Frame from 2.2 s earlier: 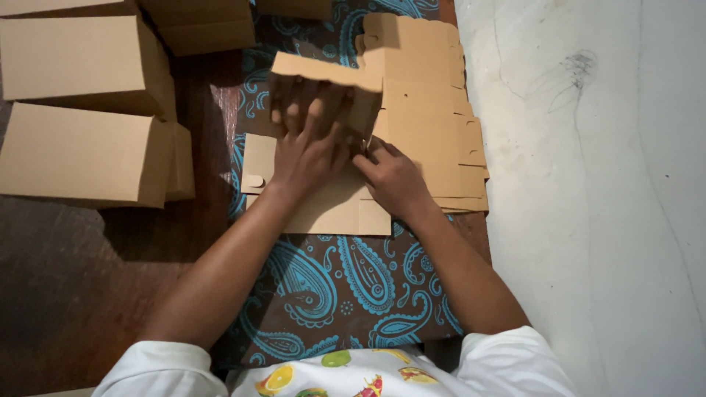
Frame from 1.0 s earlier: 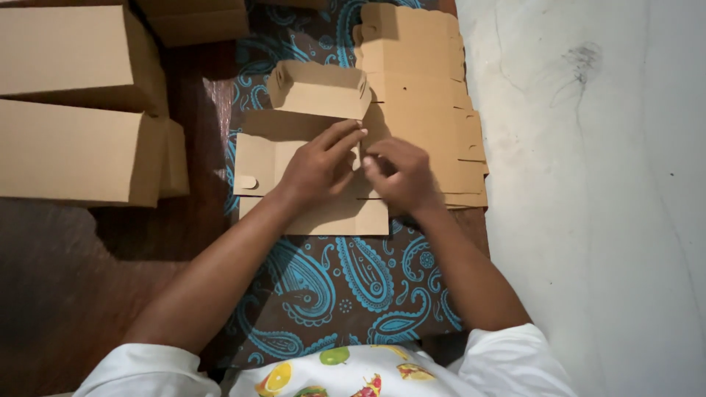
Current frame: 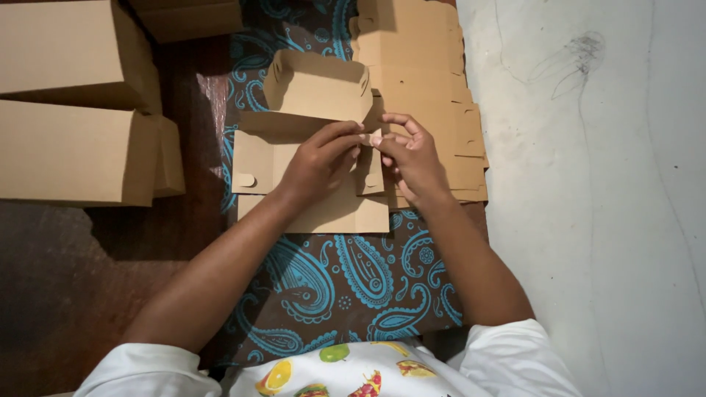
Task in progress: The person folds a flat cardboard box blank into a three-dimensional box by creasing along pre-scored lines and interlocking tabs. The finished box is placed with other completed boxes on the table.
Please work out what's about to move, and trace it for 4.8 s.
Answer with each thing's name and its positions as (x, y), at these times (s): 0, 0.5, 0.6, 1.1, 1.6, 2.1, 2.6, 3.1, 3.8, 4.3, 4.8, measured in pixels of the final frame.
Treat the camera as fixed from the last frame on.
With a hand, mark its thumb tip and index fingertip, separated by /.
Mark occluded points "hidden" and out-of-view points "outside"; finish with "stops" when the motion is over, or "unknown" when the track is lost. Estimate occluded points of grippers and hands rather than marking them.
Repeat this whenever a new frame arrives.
right hand: (375, 142)/(381, 119) (373, 141)/(380, 127) (372, 142)/(379, 127) (373, 141)/(379, 127) (375, 140)/(381, 127) (371, 144)/(376, 130) (380, 140)/(377, 127) (378, 143)/(377, 133) (372, 144)/(375, 134) stops

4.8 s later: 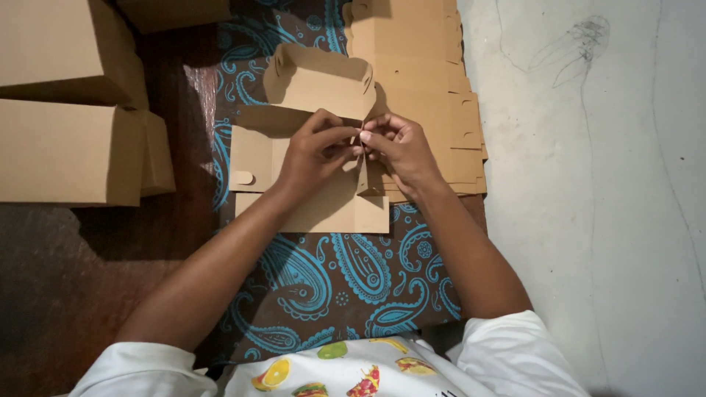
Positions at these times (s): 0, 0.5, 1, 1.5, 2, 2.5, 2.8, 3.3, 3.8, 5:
brown cardboard box with scalloped lid: (313, 140) (314, 138) (314, 142) (315, 133) (319, 129) (324, 128) stops
left hand: (356, 146)/(357, 132) (359, 152)/(364, 130) (356, 159)/(365, 127) (271, 100)/(257, 66) (265, 109)/(261, 98) (266, 106)/(263, 101) (267, 101)/(268, 97) (277, 109)/(276, 113) (250, 131)/(239, 110) (273, 117)/(262, 96)
right hand: (361, 136)/(364, 127) (365, 137)/(365, 141) (365, 143)/(374, 154) (368, 141)/(380, 153) (306, 160)/(310, 139) (301, 201)/(304, 186) (296, 203)/(306, 190) (294, 186)/(283, 139) (285, 171)/(284, 133) (287, 173)/(279, 131)

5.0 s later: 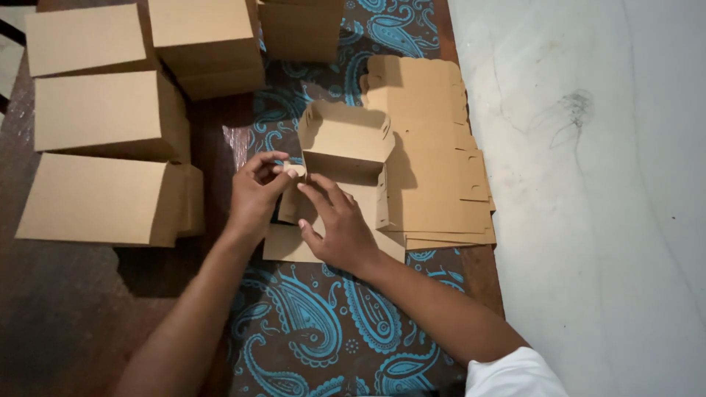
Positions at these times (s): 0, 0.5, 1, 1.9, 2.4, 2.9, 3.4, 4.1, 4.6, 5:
left hand: (296, 172)/(288, 154) (294, 173)/(287, 155) (294, 174)/(285, 154) (295, 173)/(293, 170) (302, 174)/(302, 174) (300, 174)/(299, 166) (301, 176)/(295, 170) (389, 250)/(386, 240) (402, 254)/(395, 245) (402, 253)/(405, 242)
right hand: (305, 222)/(301, 185) (306, 222)/(301, 190) (309, 221)/(300, 187) (312, 218)/(311, 178) (311, 221)/(303, 178) (306, 225)/(302, 173) (309, 228)/(306, 202) (381, 231)/(374, 181) (390, 214)/(383, 195) (401, 203)/(390, 195)

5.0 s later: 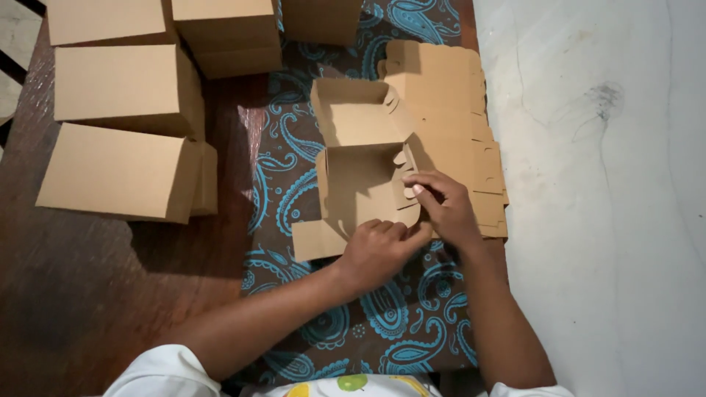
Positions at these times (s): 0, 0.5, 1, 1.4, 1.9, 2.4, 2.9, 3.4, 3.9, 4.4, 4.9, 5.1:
left hand: (413, 239)/(416, 229) (398, 215)/(400, 212) (401, 201)/(407, 192) (404, 201)/(408, 195) (407, 200)/(400, 195) (400, 202)/(402, 189) (397, 208)/(403, 192) (401, 214)/(404, 195) (400, 224)/(406, 201) (387, 205)/(382, 196) (319, 207)/(300, 221) (315, 204)/(305, 214)
right hand: (413, 189)/(403, 181) (413, 193)/(407, 184) (401, 198)/(404, 170) (405, 199)/(411, 175) (407, 201)/(420, 162) (415, 194)/(419, 179) (407, 199)/(411, 182) (402, 201)/(407, 189) (405, 206)/(415, 213) (408, 203)/(421, 221) (366, 212)/(372, 207) (304, 238)/(315, 233)

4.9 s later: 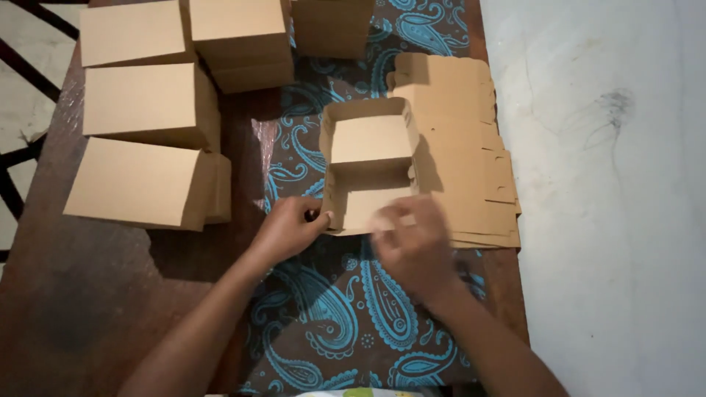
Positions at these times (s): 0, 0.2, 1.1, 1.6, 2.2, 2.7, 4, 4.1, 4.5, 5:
brown cardboard box with scalloped lid: (372, 167) (372, 172) (374, 164) (376, 165) (374, 167) (376, 166) (374, 168) (374, 169) (357, 162) (355, 164)
left hand: (329, 215)/(311, 228) (325, 212)/(315, 222) (328, 204)/(329, 210) (333, 209)/(335, 211) (336, 214)/(338, 219) (329, 210)/(328, 210) (337, 224)/(325, 235) (335, 227)/(324, 238) (309, 215)/(296, 224) (319, 217)/(305, 225)
right hand: (375, 220)/(381, 215) (313, 245)/(325, 240) (341, 218)/(336, 208) (345, 221)/(338, 212) (344, 223)/(340, 212) (345, 220)/(346, 193) (341, 228)/(342, 228) (343, 229)/(342, 228) (371, 182)/(369, 176) (409, 135)/(407, 125)

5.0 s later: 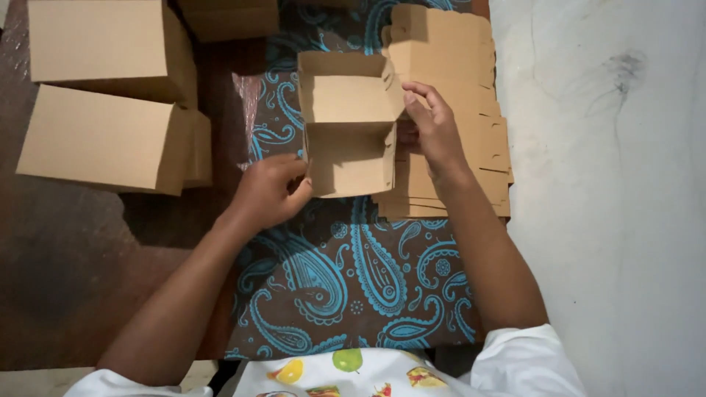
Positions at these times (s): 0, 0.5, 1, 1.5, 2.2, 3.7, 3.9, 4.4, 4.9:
brown cardboard box with scalloped lid: (350, 126) (356, 121) (353, 127) (356, 147) (356, 150) (340, 148) (336, 142) stops
left hand: (310, 183)/(295, 190) (311, 168)/(292, 178) (314, 168)/(296, 179) (313, 164)/(298, 173) (318, 190)/(300, 171) (315, 189)/(319, 130) (312, 184)/(315, 129) (312, 163)/(317, 129) (326, 167)/(324, 137)
right hand: (409, 95)/(405, 85) (401, 121)/(405, 82) (405, 144)/(403, 108) (422, 140)/(404, 115) (412, 154)/(399, 132) (377, 180)/(375, 145) (382, 189)/(374, 146) (378, 173)/(373, 149) (369, 184)/(373, 149)

